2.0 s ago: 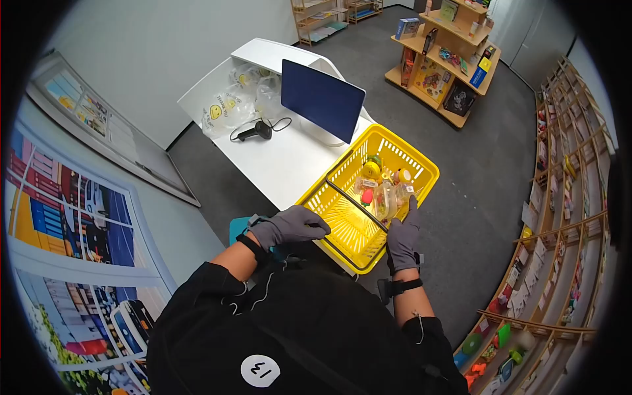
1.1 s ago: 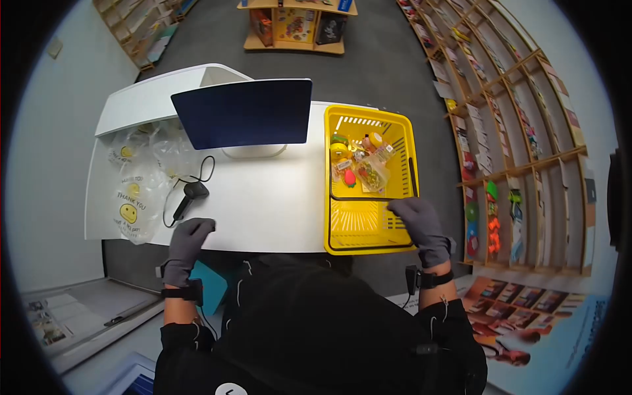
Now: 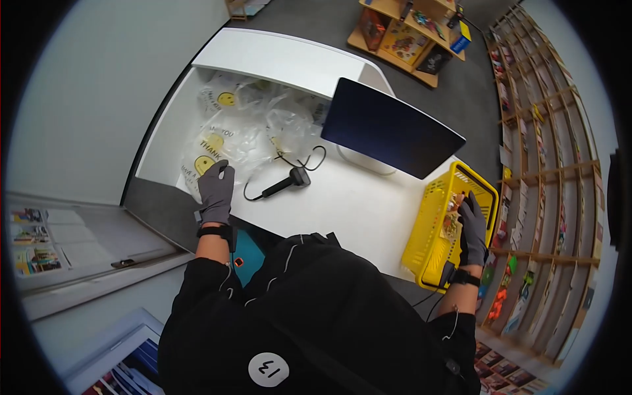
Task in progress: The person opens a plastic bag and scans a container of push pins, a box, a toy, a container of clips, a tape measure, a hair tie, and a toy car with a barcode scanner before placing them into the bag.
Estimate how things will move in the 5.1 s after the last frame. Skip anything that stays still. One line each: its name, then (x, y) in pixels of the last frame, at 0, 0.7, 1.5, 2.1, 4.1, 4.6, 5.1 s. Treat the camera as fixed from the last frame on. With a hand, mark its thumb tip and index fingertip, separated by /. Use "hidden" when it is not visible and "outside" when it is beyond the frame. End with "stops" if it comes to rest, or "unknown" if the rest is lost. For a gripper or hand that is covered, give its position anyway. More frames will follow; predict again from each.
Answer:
clear plastic smiley bag: (225, 146) (225, 141) (373, 170) (385, 188) (378, 216) (374, 210) (374, 210)
left hand: (229, 168)/(224, 163) (225, 160)/(224, 157) (372, 228)/(383, 218) (358, 170)/(351, 123) (349, 192)/(338, 194) (297, 156)/(290, 162) (293, 194)/(287, 184)
right hand: (463, 203)/(468, 193) (448, 250)/(452, 239) (407, 215)/(411, 195) (423, 226)/(424, 211) (502, 273)/(504, 258) (490, 278)/(498, 264) (511, 258)/(522, 242)

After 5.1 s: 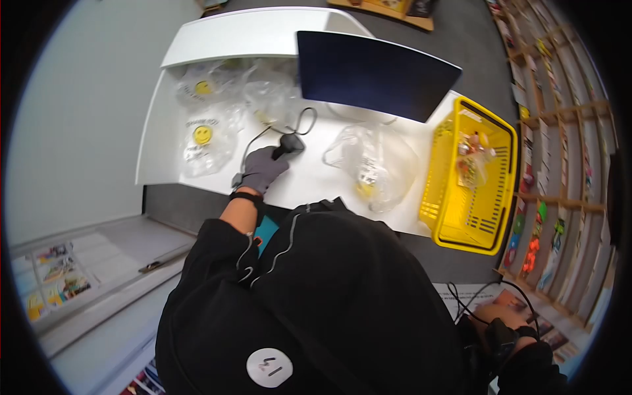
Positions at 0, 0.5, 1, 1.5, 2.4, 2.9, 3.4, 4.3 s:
black barcode scanner: (288, 146) (290, 145) (280, 150) (346, 162) (332, 174) (328, 173) (324, 168) (317, 159)
clear container of colorful push pins: (469, 171) (469, 171) (464, 168) (453, 165) (439, 178) (443, 174) (450, 183) (415, 168)
left hand: (286, 162)/(279, 154) (286, 155)/(282, 152) (282, 163)/(278, 161) (341, 178)/(337, 157) (329, 192)/(327, 168) (326, 193)/(325, 168) unknown
right hand: (535, 209)/(548, 188) (488, 164)/(495, 156) (466, 171)/(476, 171) (467, 172)/(458, 161) (459, 181)/(440, 165) (463, 174)/(448, 159) (454, 200)/(463, 165) (424, 180)/(435, 164)

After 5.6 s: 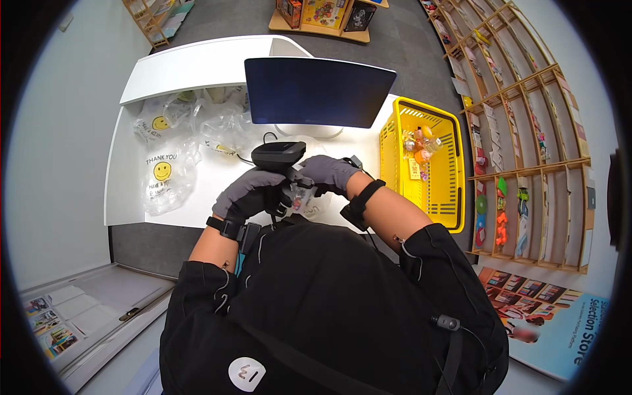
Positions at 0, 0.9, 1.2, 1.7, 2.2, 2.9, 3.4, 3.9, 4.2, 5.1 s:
clear plastic smiley bag: (308, 200) (300, 190) (313, 192) (310, 173) (303, 167) (297, 170) stops
black barcode scanner: (278, 155) (263, 155) (253, 158) (246, 161) (208, 160) (187, 152) (197, 148) (208, 143) (238, 161) (288, 189)
clear container of colorful push pins: (302, 192) (308, 181) (311, 177) stops
small yellow box: (415, 169) (415, 169) (415, 169) (415, 169) hidden hidden (415, 162) (429, 157) (384, 170) (346, 169)
left hand: (277, 177)/(292, 176) (267, 185)/(285, 178) (259, 184)/(276, 174) (252, 185)/(259, 172) (218, 173)/(223, 168) (201, 158)/(206, 153) (213, 155)/(218, 152) (226, 157)/(232, 147) (250, 188)/(253, 165) (292, 215)/(284, 187)
right hand: (297, 185)/(304, 178) (319, 187)/(323, 177) (349, 173)/(351, 174) (418, 122)/(417, 122) (404, 172)/(412, 170) (403, 180)/(408, 177) (416, 162)/(412, 161) (437, 158)/(419, 142) (394, 174)/(370, 144) (350, 187)/(336, 145)

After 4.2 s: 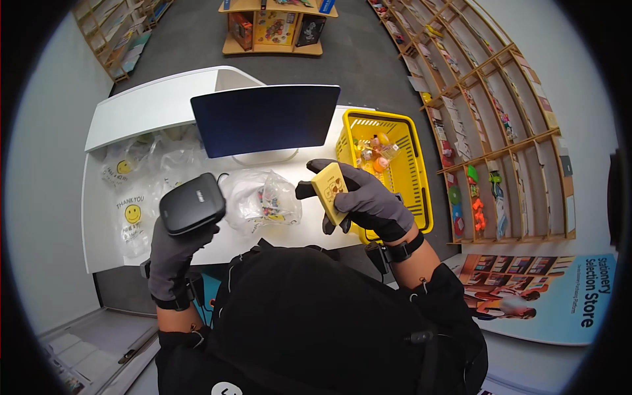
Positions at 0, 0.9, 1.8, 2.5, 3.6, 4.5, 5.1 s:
black barcode scanner: (193, 204) (240, 226) (183, 206) (181, 207) (170, 195) (183, 188) (213, 229)
small yellow box: (331, 192) (293, 196) (280, 200) (228, 210) stops
pink and orange toy: (381, 164) (381, 164) (381, 164) (381, 164) (375, 158) (395, 156) (357, 185)
left hand: (207, 228)/(206, 205) (247, 250)/(235, 224) (197, 227)/(187, 216) (195, 224)/(187, 214) (186, 206)/(179, 199) (194, 208)/(190, 189) (221, 246)/(210, 220)
right hand: (336, 197)/(312, 169) (295, 216)/(276, 178) (276, 207)/(264, 184) (257, 192)/(251, 181) (361, 158)/(371, 151) (416, 146)/(372, 136) (384, 146)/(329, 158)

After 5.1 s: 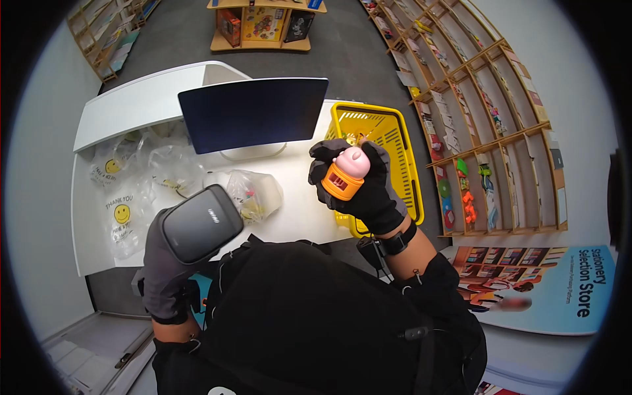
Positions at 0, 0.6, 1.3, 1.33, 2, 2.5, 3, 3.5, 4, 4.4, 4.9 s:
clear plastic smiley bag: (251, 195) (251, 195) (251, 195) (251, 195) (251, 195) (251, 195) (231, 192) (242, 201) (249, 195) (247, 191) (238, 197)
black barcode scanner: (201, 224) (271, 275) (265, 263) (263, 259) (185, 204) (173, 213) (175, 215) (170, 212) (186, 213) (167, 208) (151, 197)
pink and orange toy: (347, 174) (298, 194) (308, 188) (309, 188) (292, 179) (246, 209) (230, 208) stops
clear container of rose-gold clips: hidden hidden hidden hidden hidden hidden hidden hidden hidden (359, 164) (380, 140)
left hand: (210, 242)/(198, 215) (262, 278)/(275, 256) (265, 276)/(271, 245) (262, 273)/(267, 242) (192, 230)/(178, 204) (179, 226)/(181, 228) (184, 233)/(193, 221) (181, 237)/(190, 210) (194, 233)/(202, 215) (177, 229)/(180, 212) (162, 213)/(155, 199)
right hand: (374, 136)/(317, 148) (307, 154)/(260, 178) (317, 152)/(279, 179) (316, 154)/(281, 180) (294, 153)/(267, 171) (228, 196)/(226, 206) (217, 206)/(217, 209) (264, 189)/(266, 185) (359, 145)/(361, 146) (346, 170)/(351, 163) (382, 143)/(384, 148)

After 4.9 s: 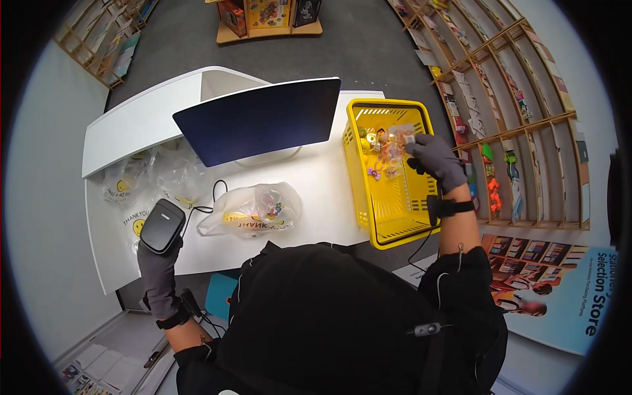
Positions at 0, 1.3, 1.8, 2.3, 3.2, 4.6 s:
black barcode scanner: (162, 226) (208, 261) (174, 239) (170, 240) (163, 229) (170, 239)
clear container of rose-gold clips: (402, 139) (276, 190) (241, 197) (246, 213) stops
small purple tape measure in clear packaging: (374, 174) (374, 174) (374, 174) (374, 174) (374, 174) (266, 217)
left hand: (175, 242)/(166, 227) (212, 277)/(198, 260) (187, 257)/(187, 250) (184, 253)/(188, 245) (178, 240)/(175, 228) (192, 267)/(183, 249)
right hand: (405, 148)/(406, 153) (265, 231)/(274, 236) (242, 217)/(248, 208) (358, 136)/(354, 130) (383, 160)/(384, 155) (274, 242)/(260, 197)

